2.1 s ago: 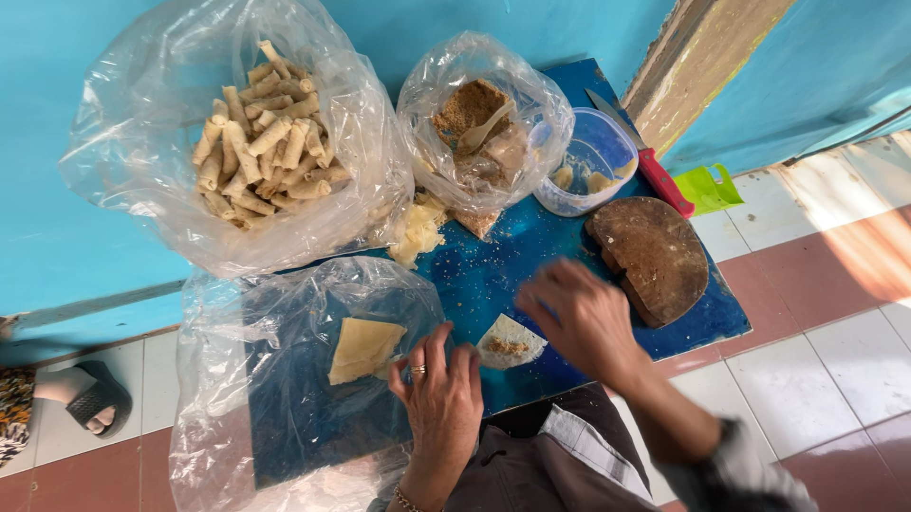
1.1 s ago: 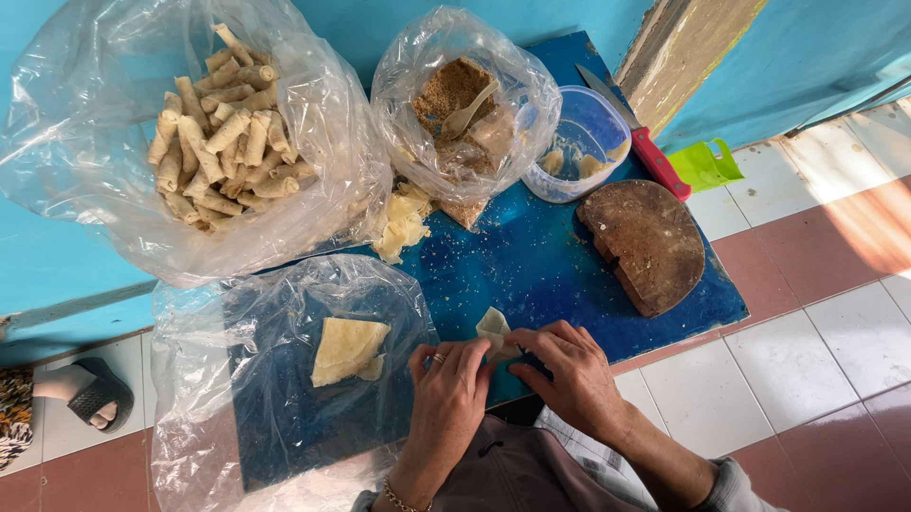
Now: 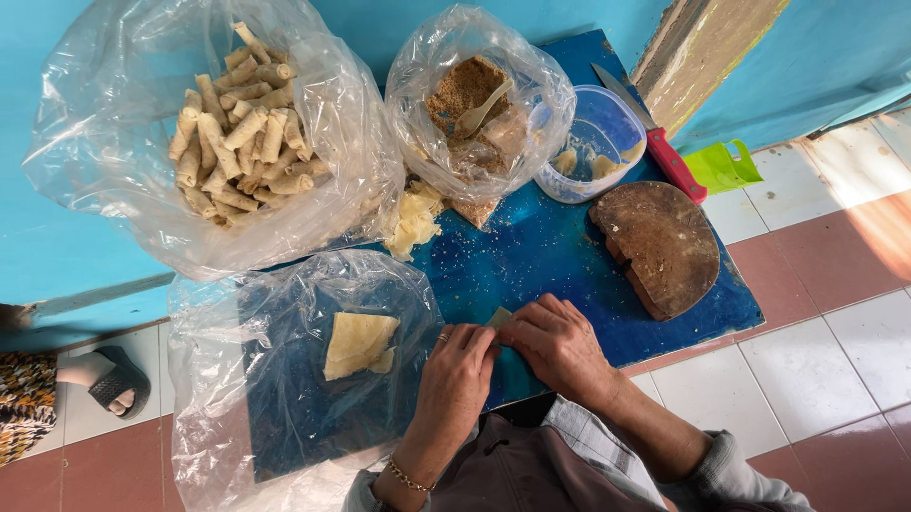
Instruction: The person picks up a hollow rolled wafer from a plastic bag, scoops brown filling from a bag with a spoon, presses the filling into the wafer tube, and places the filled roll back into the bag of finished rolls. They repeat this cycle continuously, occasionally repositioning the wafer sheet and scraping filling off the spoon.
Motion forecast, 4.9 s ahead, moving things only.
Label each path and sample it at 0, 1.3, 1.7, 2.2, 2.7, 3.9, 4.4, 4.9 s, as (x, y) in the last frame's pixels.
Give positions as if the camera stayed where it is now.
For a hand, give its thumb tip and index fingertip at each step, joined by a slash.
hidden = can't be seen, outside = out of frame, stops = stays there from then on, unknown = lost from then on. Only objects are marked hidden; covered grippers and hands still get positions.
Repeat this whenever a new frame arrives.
thin pastry wrapper: (498, 323) (497, 321) (498, 317) (487, 321) hidden (237, 110) stops
thin pastry wrapper: hidden hidden hidden hidden hidden (431, 288) (509, 327) (511, 336)
left hand: (495, 349)/(492, 331) (489, 333)/(487, 319) (492, 330)/(490, 308) (488, 321)/(486, 320) (361, 361)/(359, 365) (355, 361)/(350, 346) (493, 363)/(492, 345) (489, 364)/(490, 346)
right hand: (508, 343)/(504, 331) (512, 329)/(512, 320) (515, 330)/(508, 313) (501, 333)/(495, 310) (283, 113)/(242, 99) (439, 281)/(432, 272) (537, 370)/(510, 342) (590, 201)/(581, 188)

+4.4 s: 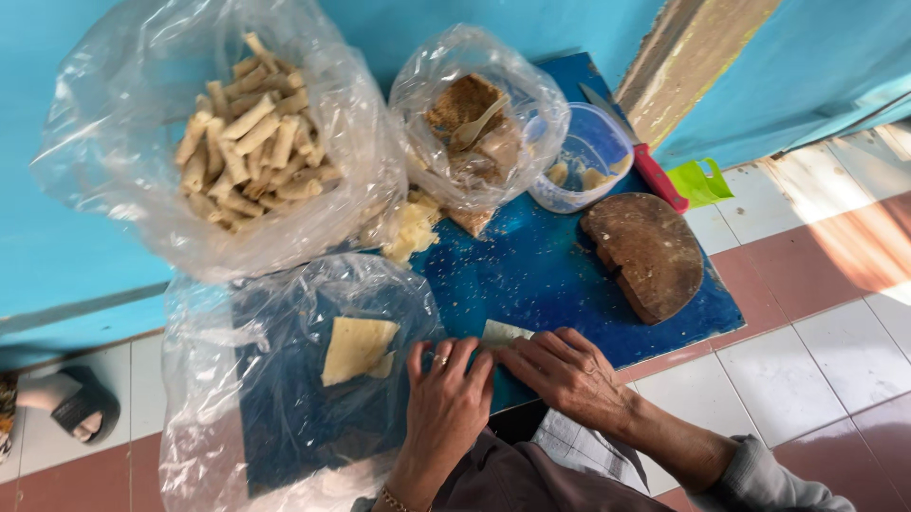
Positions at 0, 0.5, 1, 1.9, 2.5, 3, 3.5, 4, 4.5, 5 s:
small pale plastic spoon: (477, 125) (477, 125) (477, 125) (477, 125) (477, 125) (477, 125) (477, 125) (482, 134) (487, 142) (518, 324)
left hand: (488, 371)/(487, 353) (484, 373)/(485, 354) (485, 374)/(486, 355) (484, 371)/(486, 355) (485, 372)/(487, 356) (484, 372)/(485, 353) (484, 370)/(486, 355) (490, 375)/(492, 354) (485, 372)/(489, 354) (477, 350)/(475, 333)
right hand: (531, 378)/(505, 350) (578, 214)/(570, 201) (595, 206)/(586, 197) (526, 338)/(494, 321) (532, 340)/(490, 322) (565, 227)/(577, 184) (502, 162)/(494, 147) (478, 141)/(482, 142) (511, 143)/(511, 148) (549, 317)/(547, 312)

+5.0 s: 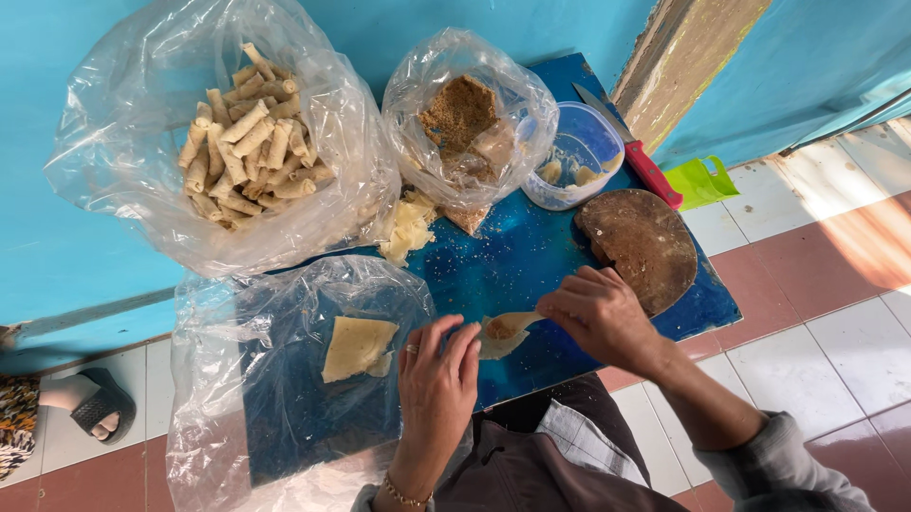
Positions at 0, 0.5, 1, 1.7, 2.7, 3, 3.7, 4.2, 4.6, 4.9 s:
small pale plastic spoon: (515, 321) (506, 325) (506, 323) (490, 132) (454, 152) stops
left hand: (476, 347)/(473, 330) (492, 334)/(478, 309) (472, 344)/(464, 323) (491, 357)/(484, 342) (476, 360)/(464, 353) (479, 360)/(470, 355) (490, 367)/(483, 342) (484, 352)/(486, 340) (486, 348)/(480, 346) (482, 341)/(475, 341)
right hand: (546, 314)/(545, 309) (550, 334)/(527, 311) (546, 324)/(532, 305) (533, 139)/(530, 136) (525, 341)/(526, 329) (518, 342)/(519, 320) (509, 359)/(510, 338) (501, 358)/(492, 345) (488, 343)/(494, 329) (500, 359)/(496, 342)

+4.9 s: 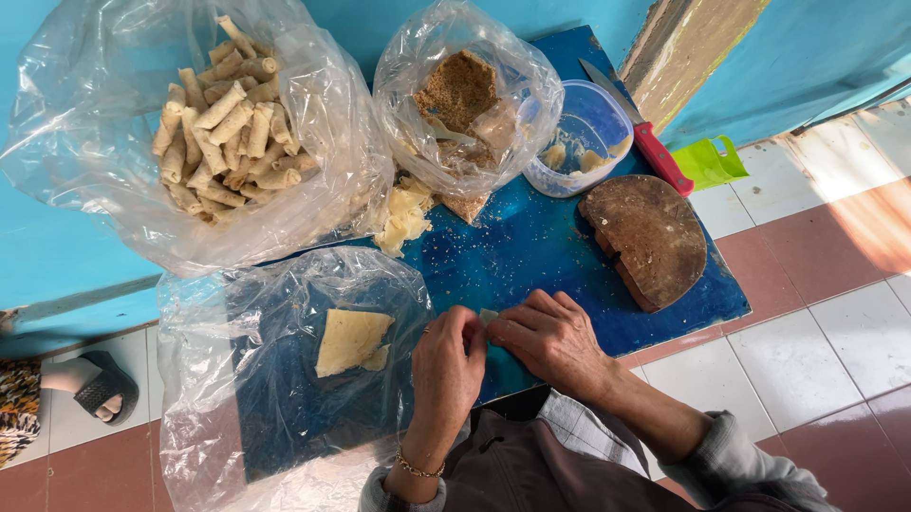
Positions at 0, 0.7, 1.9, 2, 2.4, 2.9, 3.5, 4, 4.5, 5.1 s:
thin pastry wrapper: (488, 321) (484, 319) (483, 309) (481, 307) (460, 335) hidden hidden hidden hidden hidden
thin pastry wrapper: hidden hidden hidden hidden hidden hidden (351, 329) (354, 325) (419, 291) (500, 326)
left hand: (481, 329)/(474, 330) (478, 326)/(474, 325) (477, 323)/(473, 300) (475, 320)/(473, 299) (445, 330)/(447, 336) (361, 370)/(366, 374) (334, 360)/(328, 351) (369, 362)/(359, 339) (359, 362)/(351, 341) (486, 360)/(477, 339)
right hand: (500, 348)/(496, 331) (499, 337)/(491, 320) (504, 320)/(486, 305) (499, 318)/(485, 299) (476, 340)/(468, 321) (226, 77)/(188, 72) (371, 340)/(364, 328) (357, 318)/(365, 309) (431, 270)/(432, 285) (533, 368)/(510, 345)

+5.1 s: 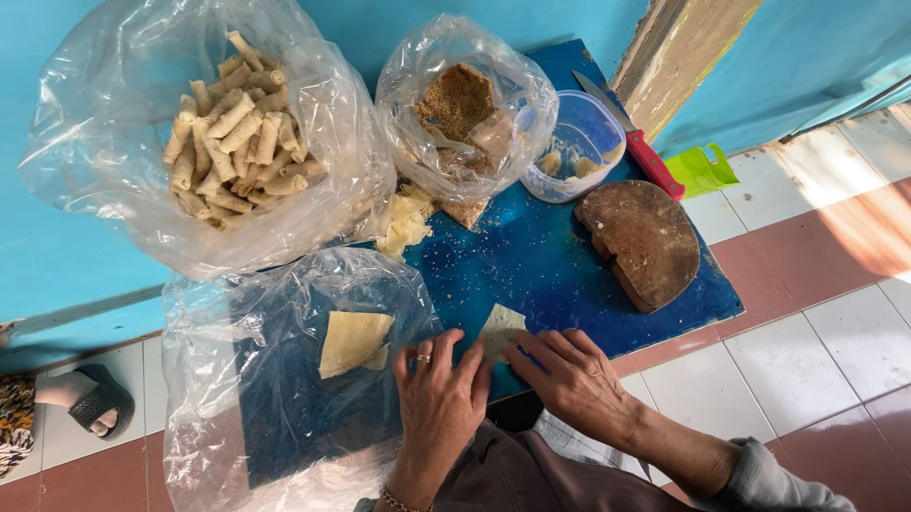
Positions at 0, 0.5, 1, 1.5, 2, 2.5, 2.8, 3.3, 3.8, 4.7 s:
left hand: (486, 363)/(477, 343) (476, 340)/(466, 328) (487, 355)/(483, 341) (493, 364)/(486, 354) (494, 361)/(487, 352) (496, 361)/(489, 353) (495, 361)/(489, 353) (497, 357)/(490, 350) (494, 362)/(490, 352) (485, 352)/(481, 339)
right hand: (532, 371)/(509, 348) (573, 198)/(571, 182) (569, 271)/(535, 259) (537, 348)/(501, 318) (533, 328)/(501, 309) (547, 320)/(511, 313) (546, 314)/(512, 309) (571, 211)/(571, 175) (475, 132)/(462, 116) (465, 120)/(471, 128)

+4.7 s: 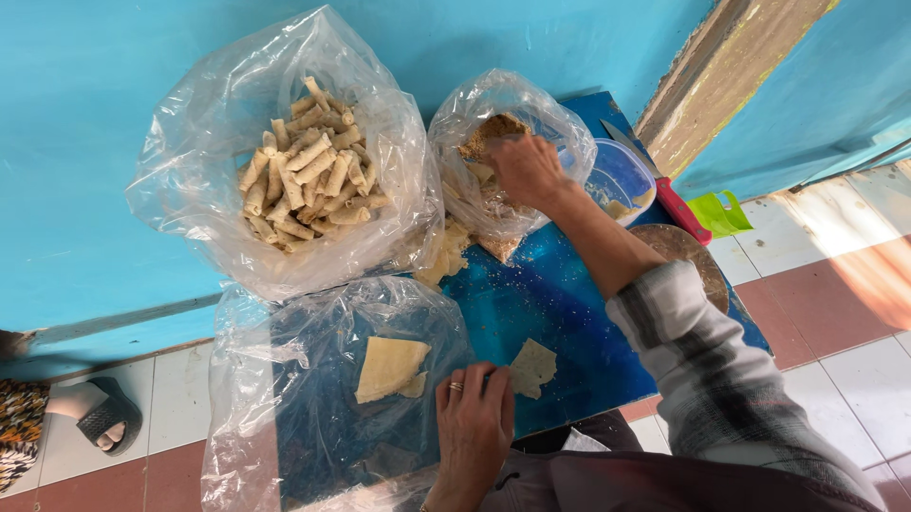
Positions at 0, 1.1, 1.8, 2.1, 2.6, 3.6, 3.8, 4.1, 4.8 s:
small pale plastic spoon: hidden (534, 237) (541, 358) (539, 358) (537, 361) (513, 172) (504, 176) (489, 183) (489, 183)
left hand: (509, 385)/(505, 372) (512, 390)/(500, 375) (520, 381)/(523, 364) (519, 388)/(521, 369) (523, 396)/(519, 375) (505, 392)/(494, 387) (506, 389)/(497, 388) (509, 390)/(497, 384) (494, 392)/(487, 392)
right hand: (493, 160)/(497, 168) (563, 229)/(554, 234) (556, 360)/(553, 346) (555, 359)/(550, 347) (555, 362)/(550, 349) (538, 172)/(540, 169) (484, 177)/(484, 176) (532, 268)/(532, 250) (527, 407)/(526, 392)

